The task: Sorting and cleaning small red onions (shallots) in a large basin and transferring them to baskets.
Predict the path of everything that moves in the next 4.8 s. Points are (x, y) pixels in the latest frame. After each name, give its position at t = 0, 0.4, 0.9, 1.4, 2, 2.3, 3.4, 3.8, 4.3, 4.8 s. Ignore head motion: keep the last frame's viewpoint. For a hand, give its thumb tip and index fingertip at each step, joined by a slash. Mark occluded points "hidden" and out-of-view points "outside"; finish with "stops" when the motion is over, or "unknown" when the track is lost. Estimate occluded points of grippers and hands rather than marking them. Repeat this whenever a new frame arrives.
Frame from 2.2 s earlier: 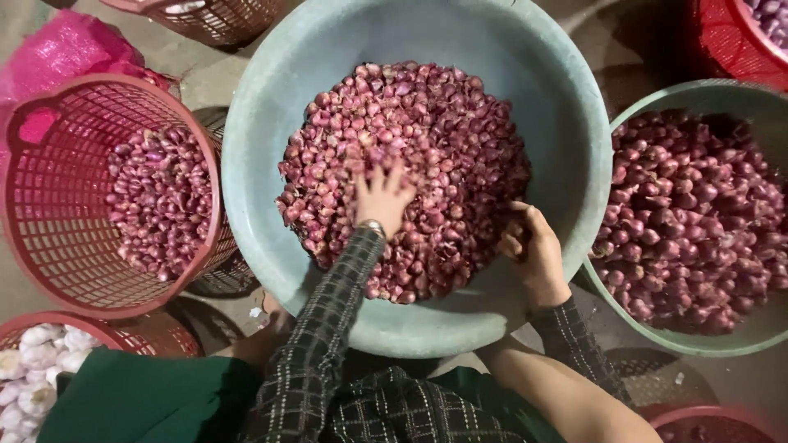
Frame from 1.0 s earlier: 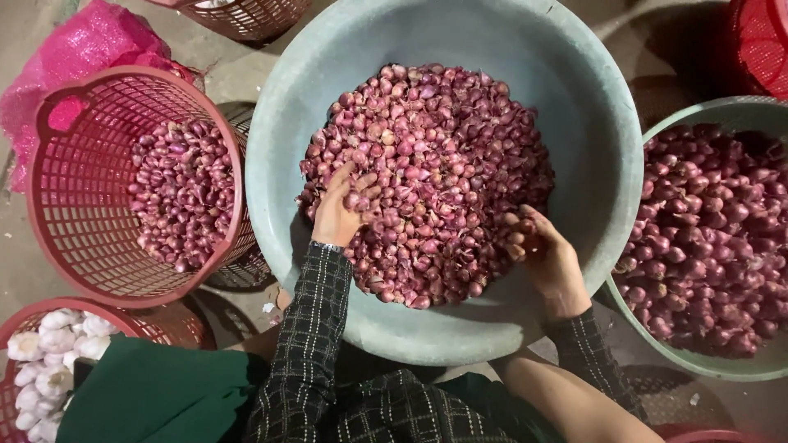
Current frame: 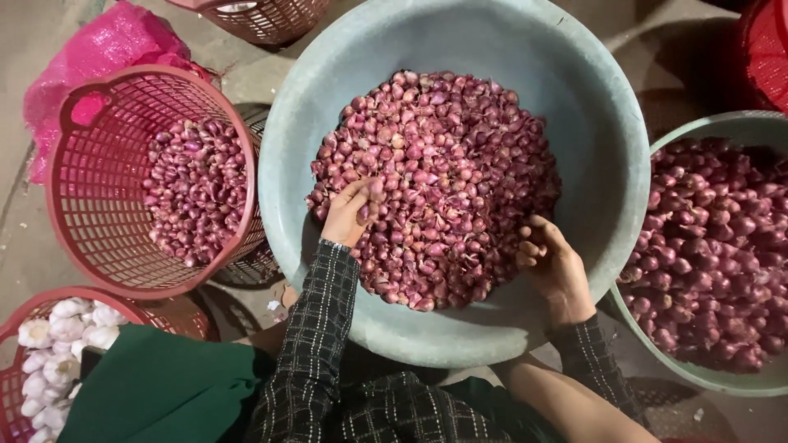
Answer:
handful of shallots: (534, 245) (540, 244) (539, 240) (531, 243) (534, 243) (536, 248) (554, 239) (542, 249) (530, 241) (528, 241)
left hand: (366, 187)/(371, 177) (369, 192)/(369, 177) (320, 198)/(336, 186) (323, 186)/(325, 166) (414, 187)/(418, 187) (437, 205)/(438, 198) (494, 223)/(504, 205) (423, 167)/(427, 159) (476, 206)/(481, 189) (469, 226)/(481, 221)
right hand: (556, 218)/(538, 217) (561, 216)/(545, 224) (556, 216)/(540, 221) (533, 221)/(528, 211) (539, 221)/(532, 212) (536, 225)/(529, 220) (573, 210)/(551, 226) (554, 220)/(540, 214) (515, 233)/(519, 211) (520, 231)/(517, 225)

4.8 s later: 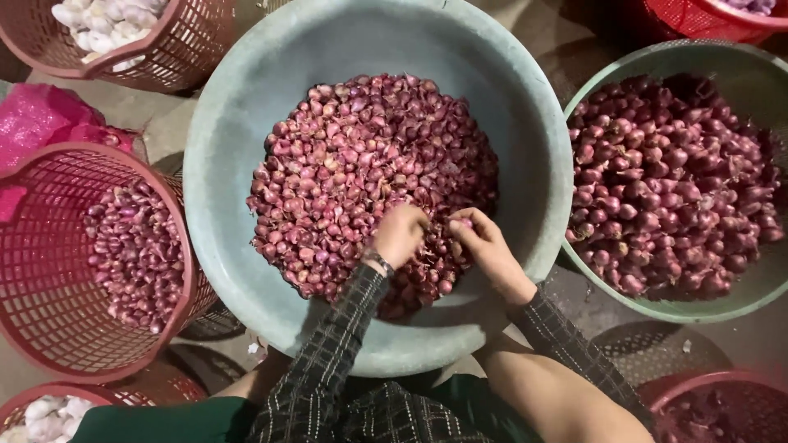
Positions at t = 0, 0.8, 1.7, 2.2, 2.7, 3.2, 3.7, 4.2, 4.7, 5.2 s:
handful of shallots: (463, 231) (481, 238) (468, 240) (471, 245) (464, 246) (477, 240) stops
left hand: (415, 226)/(425, 219) (410, 193)/(407, 193) (429, 211)/(432, 197) (343, 186)/(342, 181) (426, 254)/(429, 224) (401, 196)/(410, 172) (345, 192)/(338, 173) (410, 240)/(408, 221) (405, 268)/(395, 270) (404, 204)/(402, 196)
right hand: (452, 224)/(450, 218) (480, 207)/(471, 199) (470, 210)/(457, 207) (474, 210)/(462, 205) (465, 214)/(454, 215) (482, 216)/(473, 211) (496, 203)/(473, 209) (484, 210)/(471, 204) stops

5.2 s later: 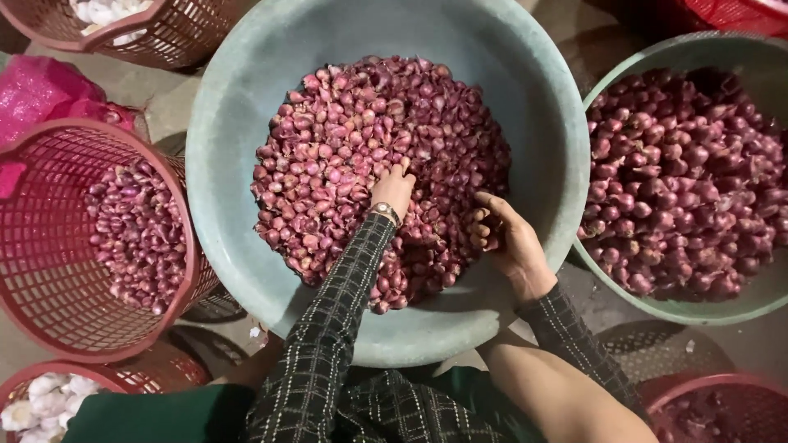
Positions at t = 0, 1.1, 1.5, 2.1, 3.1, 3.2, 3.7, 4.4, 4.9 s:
handful of shallots: (488, 229) (492, 228) (484, 226) (485, 230) (471, 233) hidden hidden hidden hidden
pink shallot with loose skin: hidden hidden hidden hidden (409, 216) (414, 217) (441, 229) stops
left hand: (409, 189)/(407, 180) (439, 263)/(443, 243) (396, 178)/(395, 172) (400, 194)/(397, 188) (399, 197)/(411, 197) (410, 201)/(419, 199) (435, 239)/(438, 227) (427, 243)/(432, 240) (422, 228)/(429, 225)
right hand: (493, 197)/(480, 192) (503, 191)/(479, 193) (500, 196)/(481, 195) (488, 201)/(476, 203) (458, 232)/(457, 216) (443, 241)/(442, 217) (440, 237)/(441, 221) (444, 244)/(438, 232) (438, 239)/(434, 221)

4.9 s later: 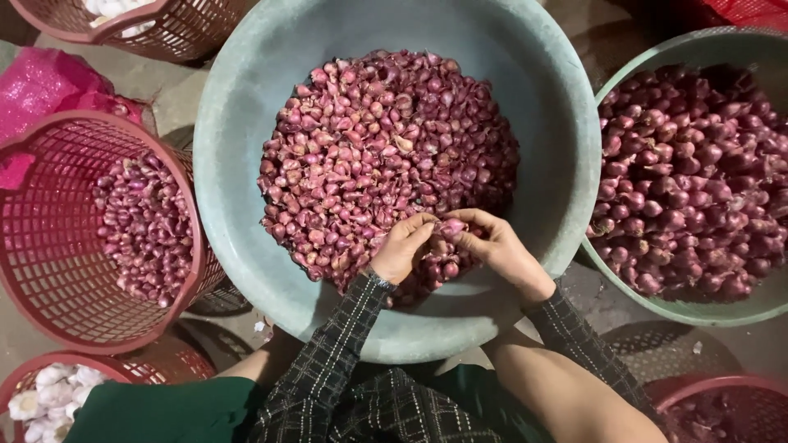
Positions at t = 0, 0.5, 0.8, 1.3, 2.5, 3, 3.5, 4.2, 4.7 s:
handful of shallots: hidden hidden hidden (499, 225) (515, 219) stops
left hand: (432, 225)/(440, 222) (447, 230)/(445, 238) (428, 223)/(424, 227) (405, 190)/(408, 176) (421, 194)/(424, 188) (370, 180)/(384, 199) (399, 192)/(407, 189) (443, 172)/(450, 161) (501, 203)/(502, 184)
right hand: (449, 236)/(445, 218) (444, 250)/(448, 231) (447, 241)/(448, 227) (491, 212)/(490, 198) (525, 193)/(529, 201) (513, 197)/(515, 197) (509, 202)/(511, 195) (523, 195)/(518, 192) (527, 192)/(512, 195)

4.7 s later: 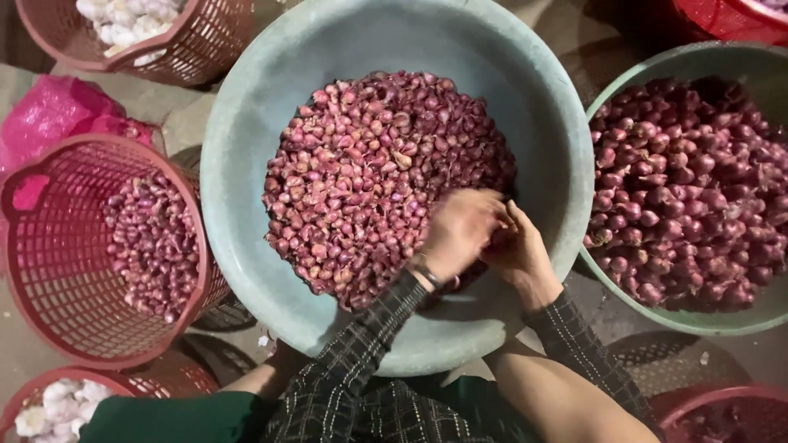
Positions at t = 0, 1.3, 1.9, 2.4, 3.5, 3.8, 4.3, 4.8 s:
left hand: (489, 214)/(489, 196) (356, 203)/(374, 155) (438, 235)/(450, 208) (443, 205)/(449, 192) (426, 211)/(418, 179) (447, 191)/(452, 174) (456, 212)/(458, 204) (449, 172)/(456, 160)
right hand: (514, 203)/(500, 206) (582, 196)/(586, 185) (502, 205)/(498, 197) (502, 206)/(498, 198) (501, 205)/(491, 199) (497, 204)/(488, 204) (517, 203)/(506, 203) (522, 201)/(514, 199)

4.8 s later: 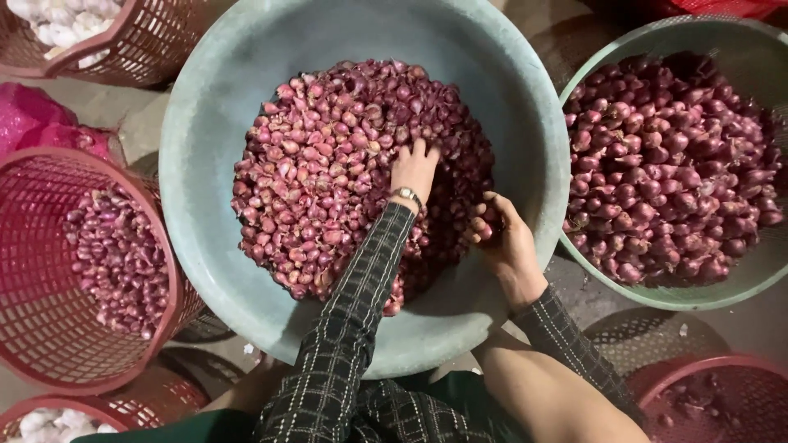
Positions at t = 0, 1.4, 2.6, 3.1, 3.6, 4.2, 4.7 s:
handful of shallots: (488, 224) (458, 240) (447, 239) stops
left hand: (425, 165)/(431, 152) (312, 248)/(309, 235) (338, 248)/(324, 233) (352, 256)/(339, 243) (385, 274)/(381, 260) (321, 235)/(323, 226) (345, 250)/(342, 236)
right hand: (498, 193)/(490, 192) (458, 202)/(452, 209) (448, 215)/(449, 217) (449, 206)/(446, 213) (448, 211)/(446, 205) (450, 208)/(445, 212) (440, 205)/(439, 208)

